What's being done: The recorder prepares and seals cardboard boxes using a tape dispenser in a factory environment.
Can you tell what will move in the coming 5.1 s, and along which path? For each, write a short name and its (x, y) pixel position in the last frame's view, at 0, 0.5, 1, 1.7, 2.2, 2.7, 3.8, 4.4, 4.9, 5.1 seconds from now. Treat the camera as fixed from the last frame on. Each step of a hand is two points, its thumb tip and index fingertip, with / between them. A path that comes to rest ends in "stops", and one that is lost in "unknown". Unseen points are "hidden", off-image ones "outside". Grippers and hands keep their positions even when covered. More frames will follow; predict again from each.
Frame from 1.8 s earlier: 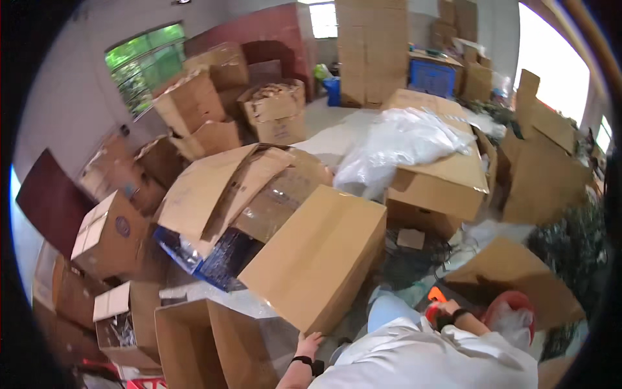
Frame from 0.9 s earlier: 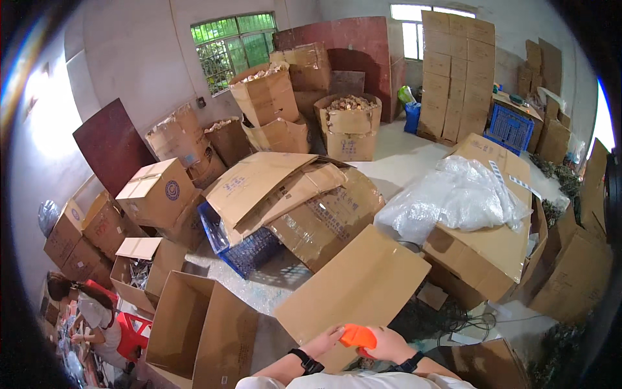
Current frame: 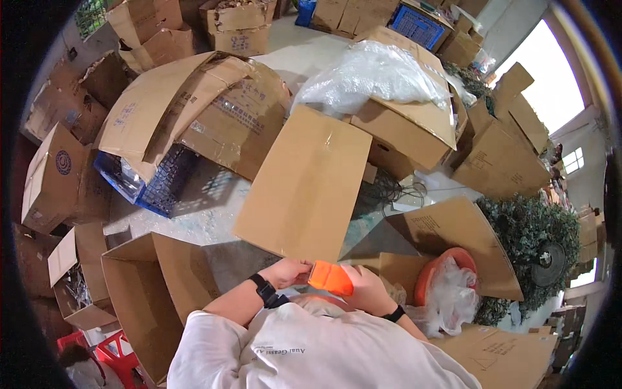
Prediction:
orange tape dispenser: (330, 278) (329, 274) (338, 280) (284, 252) (284, 260) (290, 263) (331, 276) (364, 284) (352, 275) (348, 273)
left hand: (311, 270)/(319, 270) (310, 260)/(309, 267) (261, 245)/(262, 250) (225, 227)/(226, 228) (231, 235)/(231, 235) (234, 233)/(224, 230) (245, 232)/(233, 235) (241, 232)/(231, 237) (246, 236)/(228, 241) (294, 254)/(270, 254)
right hand: (339, 289)/(342, 268) (345, 289)/(344, 265) (349, 293)/(353, 268) (300, 269)/(298, 242) (301, 275)/(295, 248) (305, 278)/(300, 252) (344, 290)/(342, 268) (377, 296)/(374, 276) (364, 284)/(359, 265) (360, 279)/(357, 267)

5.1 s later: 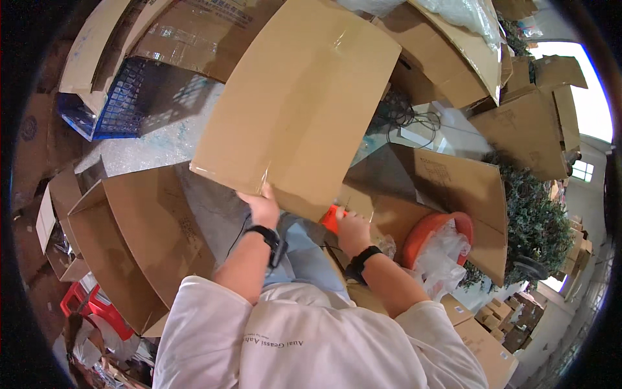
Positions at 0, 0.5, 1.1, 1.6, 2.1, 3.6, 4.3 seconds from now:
orange tape dispenser: (333, 218) (328, 222) hidden hidden (358, 263) (342, 243) (348, 233)
brown cardboard box with taped bottom: (297, 109) (295, 105) (302, 100) (291, 116) (255, 140) (292, 139) hidden
left hand: (268, 187)/(239, 186) (310, 217)/(314, 209) (201, 155)/(200, 154) (274, 201)/(275, 182) (185, 185)/(176, 184) (244, 188)/(248, 182) (43, 295)/(32, 230)
right hand: (346, 228)/(345, 212) (334, 228)/(339, 216) (337, 218)/(343, 209) (366, 225)/(372, 212) (357, 269)/(366, 265) (340, 255)/(351, 248) (338, 241)/(341, 235)

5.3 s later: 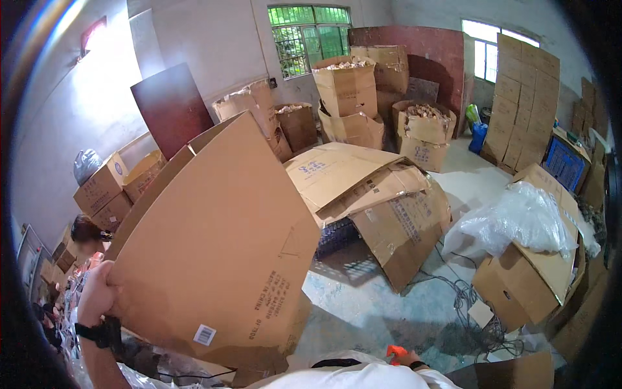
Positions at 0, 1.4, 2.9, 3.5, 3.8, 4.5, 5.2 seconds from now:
orange tape dispenser: (397, 353) (423, 362) outside outside outside outside outside
left hand: (118, 289)/(117, 272) (97, 269)/(95, 274) (408, 321)/(425, 309) (502, 343)/(509, 340) (532, 354)/(537, 354) (543, 354)/(551, 347) (546, 341)/(548, 336)
right hand: (396, 360)/(401, 356) (390, 345)/(398, 339) outside outside outside outside outside

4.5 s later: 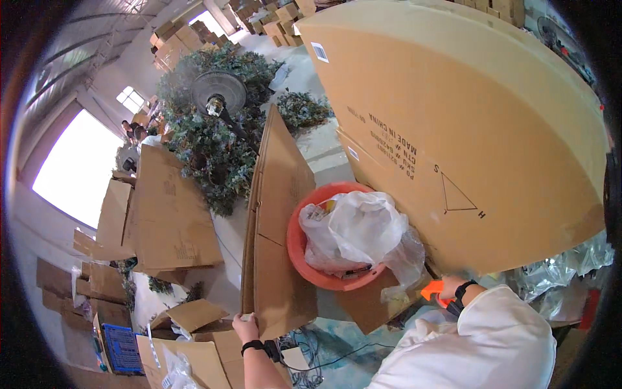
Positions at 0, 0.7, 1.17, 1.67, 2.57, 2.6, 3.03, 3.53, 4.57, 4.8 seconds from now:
orange tape dispenser: (435, 292) (443, 289) (409, 282) (399, 312) (411, 314) (407, 319) (380, 371) outside outside outside
brown folding cardboard box: (277, 224) (269, 233) (279, 364) outside outside outside outside outside outside outside
left hand: (251, 316)/(238, 313) (247, 338)/(244, 338) outside outside outside outside outside outside outside outside
right hand: (439, 299)/(445, 287) (445, 294)/(452, 287) (412, 288)/(417, 277) (404, 315)/(405, 305) (424, 317)/(418, 302) (418, 321)/(411, 308) (391, 370)/(373, 364) outside outside outside

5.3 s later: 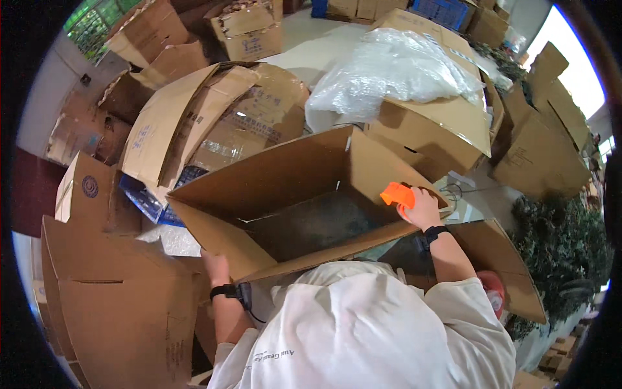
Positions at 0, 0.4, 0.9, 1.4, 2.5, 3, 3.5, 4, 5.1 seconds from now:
orange tape dispenser: (398, 196) (402, 206) (374, 208) (398, 216) (334, 235) (337, 233) (370, 225) (368, 231) (370, 202)
brown folding cardboard box: (306, 204) (298, 206) (292, 204) (300, 203) (305, 213) (304, 207) (300, 207) (298, 201) (299, 200)
left hand: (217, 249)/(203, 243) (205, 240)/(194, 227) (202, 239)/(190, 221) (207, 241)/(198, 218) (257, 266)/(261, 263) (261, 252)/(255, 253) (258, 279)/(253, 267) (259, 267)/(248, 261) (259, 257)/(250, 246)
right hand: (402, 206)/(411, 193) (407, 218)/(417, 200) (382, 218)/(392, 205) (401, 221)/(409, 214) (336, 235)/(345, 235) (340, 233)/(346, 233) (373, 229)/(379, 222) (373, 235)/(381, 233) (371, 209)/(385, 194)

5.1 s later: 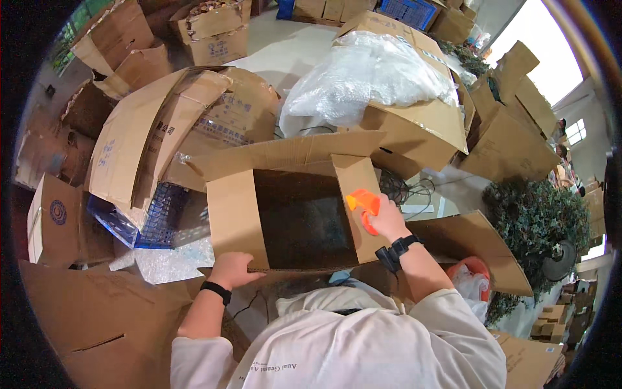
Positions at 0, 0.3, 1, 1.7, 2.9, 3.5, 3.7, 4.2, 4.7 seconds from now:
orange tape dispenser: (365, 207) (349, 219) (397, 182) (372, 248) (312, 159) (331, 210) (326, 202) (266, 218) (274, 224)
brown folding cardboard box: (296, 212) (297, 212) (297, 208) (297, 215) (283, 221) (288, 222) (287, 217) (273, 221) (259, 220)
left hand: (262, 276)/(249, 265) (262, 280)/(246, 271) (259, 255)/(245, 248) (273, 251)/(264, 230) (309, 281)/(290, 248) (232, 233)/(216, 232) (216, 221)/(210, 229) (219, 220)/(212, 230) (223, 226)/(203, 215)
right hand: (367, 214)/(379, 198) (351, 226)/(360, 215) (401, 192)/(402, 188) (376, 255)/(383, 252) (325, 159)/(319, 150) (338, 218)/(340, 212) (330, 207)/(327, 200) (282, 219)/(270, 201) (285, 229)/(272, 211)

